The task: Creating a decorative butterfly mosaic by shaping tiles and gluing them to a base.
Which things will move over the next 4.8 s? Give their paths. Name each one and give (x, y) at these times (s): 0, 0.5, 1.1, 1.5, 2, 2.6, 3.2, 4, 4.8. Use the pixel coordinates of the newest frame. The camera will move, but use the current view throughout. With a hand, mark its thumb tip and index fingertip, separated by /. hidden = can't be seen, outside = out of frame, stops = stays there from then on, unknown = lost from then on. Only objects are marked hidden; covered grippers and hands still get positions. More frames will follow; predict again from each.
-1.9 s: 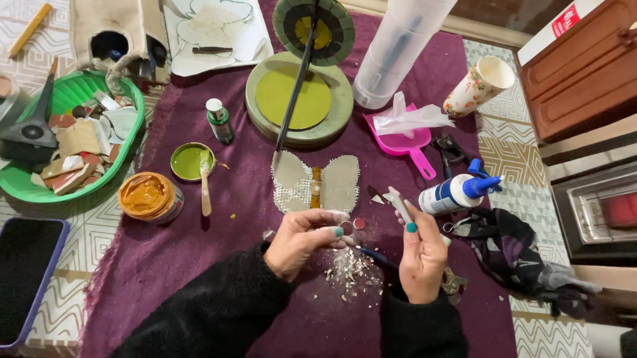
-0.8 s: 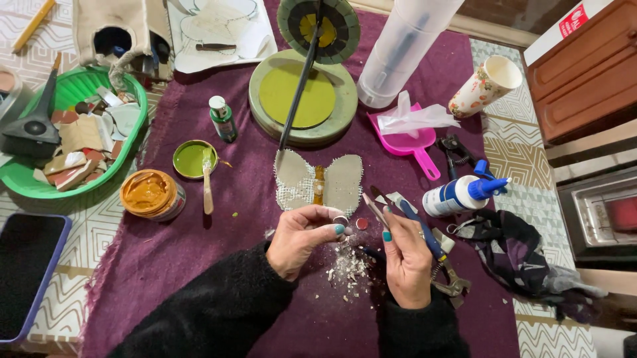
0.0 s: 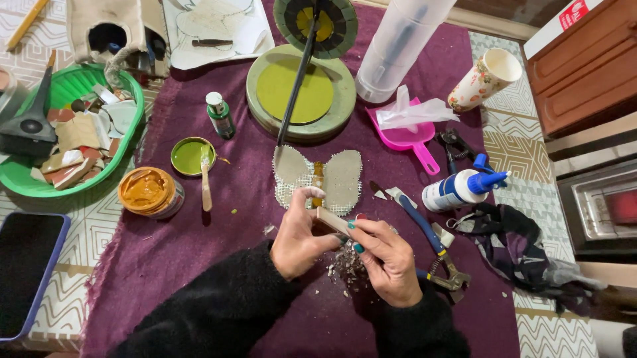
flat beige sanding file: (335, 222) (337, 224) (383, 207) (392, 229) (357, 222) (349, 170) (371, 209) (364, 217) (370, 217)
dark maroon round tile: hidden hidden (341, 219) (336, 217) (330, 215) (332, 183) (339, 186) stops
red round tile: (361, 217) (361, 217) (361, 217) (361, 217) (361, 217) (361, 217) (360, 219) (341, 200) (341, 200)
left hand: (338, 240)/(323, 197) (339, 245)/(328, 197) (330, 222)/(337, 204) (316, 205)/(330, 196) (333, 217)/(342, 217) (291, 191)/(287, 175) (281, 184)/(275, 169) (276, 184)/(264, 164) (306, 206)/(300, 179)
right hand: (360, 248)/(350, 229) (361, 249)/(352, 232) (392, 227)/(382, 210) (363, 243)/(370, 223) (338, 230)/(345, 207) (346, 190)/(349, 157) (364, 228)/(364, 213) (359, 236)/(364, 227) (353, 231)/(363, 222)

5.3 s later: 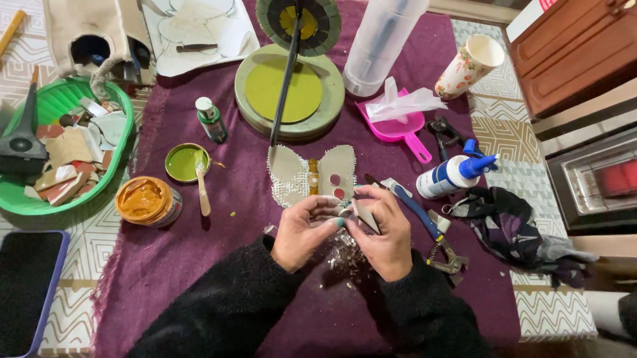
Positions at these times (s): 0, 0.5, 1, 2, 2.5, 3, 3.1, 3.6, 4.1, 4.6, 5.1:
flat beige sanding file: (365, 217) (379, 189) (352, 231) (362, 226) (357, 233) (359, 235) (353, 237) (369, 223) (363, 231) (357, 235) (344, 241)
dark round tile with white edge: (345, 212) (334, 209) (337, 215) (343, 228) hidden hidden hidden (341, 229) (346, 234) hidden hidden
left hand: (336, 222)/(339, 202) (333, 216)/(329, 192) (333, 231)/(318, 183) (337, 233)/(309, 174) (336, 237)/(316, 181) (341, 239)/(317, 181) (342, 244)/(321, 182) (337, 233)/(306, 175) (341, 240)/(321, 182) (340, 240)/(324, 183) (333, 241)/(324, 183)
right hand: (348, 219)/(356, 213) (388, 213)/(381, 184) (372, 211)/(370, 207) (380, 207)/(384, 173) (374, 214)/(378, 177) (375, 214)/(377, 179) (371, 214)/(373, 182) (392, 206)/(400, 175) (374, 213)/(371, 183) (368, 215)/(362, 190) (363, 218)/(360, 184)

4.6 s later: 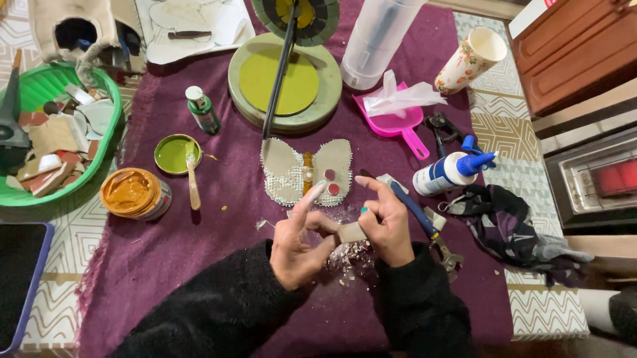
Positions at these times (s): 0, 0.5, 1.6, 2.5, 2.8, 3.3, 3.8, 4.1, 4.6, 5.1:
flat beige sanding file: (352, 233) (339, 239) (352, 231) (359, 187) (341, 196) (338, 201) (326, 202) (323, 205) (321, 200) (321, 199)
dark round tile with white edge: hidden hidden (332, 230) (330, 212) (326, 209) (324, 205) (322, 205) (325, 213) (328, 215) (325, 210)
left hand: (335, 238)/(319, 180) (328, 239)/(319, 180) (329, 235)/(304, 173) (325, 218)/(329, 208) (321, 213)/(326, 202) (317, 208)/(320, 205) (317, 209)/(314, 202) (320, 214)/(315, 210) (324, 218)/(319, 214) (320, 213)/(318, 207)
right hand: (364, 213)/(358, 186) (359, 216)/(356, 181) (370, 211)/(369, 202) (363, 209)/(364, 192) (354, 216)/(344, 197) (350, 221)/(344, 202) (345, 225)/(332, 207) stops

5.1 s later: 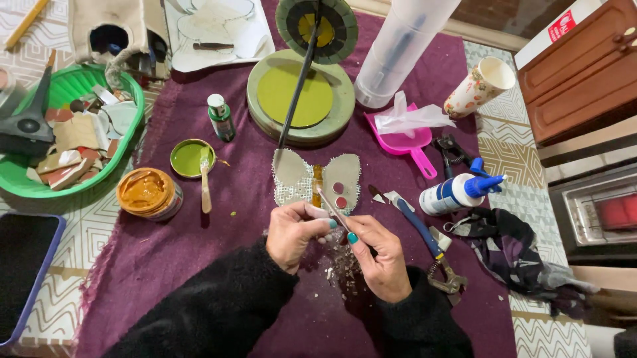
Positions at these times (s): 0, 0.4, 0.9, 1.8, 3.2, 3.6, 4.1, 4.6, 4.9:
flat beige sanding file: (333, 210) (332, 207) (330, 213) (335, 215) (336, 205) (333, 203) (333, 203) (353, 203) (357, 202)
dark round tile with white edge: (334, 221) (339, 225) (338, 230) (333, 219) (331, 210) (337, 217) (339, 222) (326, 204) (328, 205)
left hand: (330, 224)/(328, 218) (333, 227)/(330, 224) (334, 231)/(331, 229) (325, 220)/(323, 217) (327, 213)/(324, 209) (333, 220)/(330, 216) (334, 225)/(333, 220) (322, 209)/(320, 202) (325, 211)/(328, 198)
right hand: (350, 237)/(341, 217) (351, 236)/(340, 215) (350, 239)/(338, 219) (352, 239)/(342, 219) (351, 235)/(342, 214) (351, 231)/(341, 211) (350, 230)/(340, 212) (368, 230)/(358, 210) (370, 228)/(362, 207)

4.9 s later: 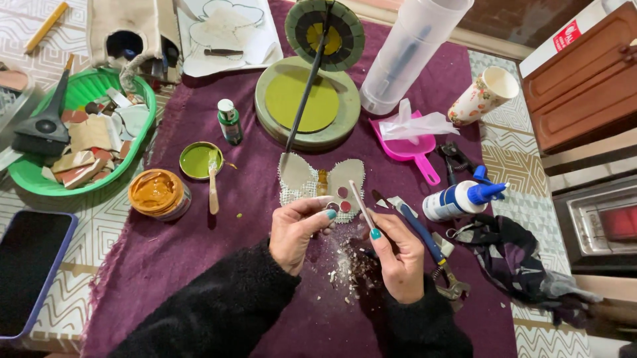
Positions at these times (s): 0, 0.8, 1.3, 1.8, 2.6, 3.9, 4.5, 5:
flat beige sanding file: (361, 206) (347, 211) (340, 212) (342, 220) (340, 222) (361, 210) (347, 219) (335, 219)
dark round tile with white edge: (332, 208) (335, 212) (338, 221) (340, 227) (335, 228) (338, 216) (336, 223) hidden
left hand: (329, 214)/(333, 201) (330, 214)/(315, 202) (335, 224)/(318, 195) (333, 230)/(319, 186) (328, 233)/(315, 184) (335, 221)/(338, 207) (332, 228)/(318, 184) (338, 238)/(326, 189)
right hand: (374, 232)/(366, 211) (363, 238)/(355, 217) (362, 239)/(352, 219) (369, 244)/(356, 226) (366, 248)/(353, 228) (379, 235)/(373, 216) (368, 245)/(359, 227) (361, 242)/(351, 225)

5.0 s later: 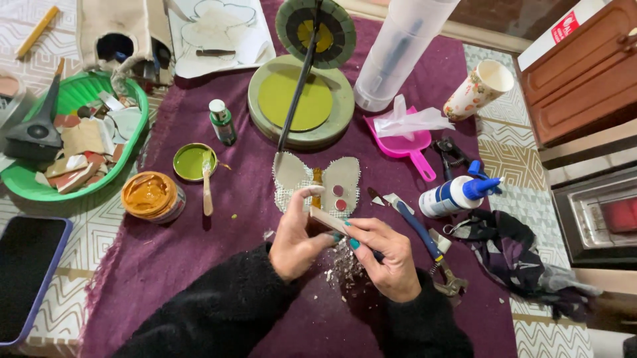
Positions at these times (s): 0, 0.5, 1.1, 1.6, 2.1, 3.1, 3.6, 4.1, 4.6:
flat beige sanding file: (329, 221) (335, 219) (333, 217) (331, 229) (330, 231) (355, 216) (336, 222) (338, 223) (342, 218)
left hand: (334, 240)/(321, 190) (333, 237)/(320, 186) (337, 236)/(320, 188) (335, 249)/(327, 188) (337, 251)/(325, 190) (332, 224)/(335, 214) (337, 240)/(341, 225) (334, 238)/(340, 224) (327, 222)/(331, 215)
right hand: (356, 243)/(346, 226) (361, 245)/(350, 227) (359, 245)/(349, 225) (362, 248)/(350, 234) (363, 251)/(348, 237) (376, 240)/(369, 221) (361, 251)/(353, 231) (363, 252)/(355, 232) (366, 248)/(357, 231)

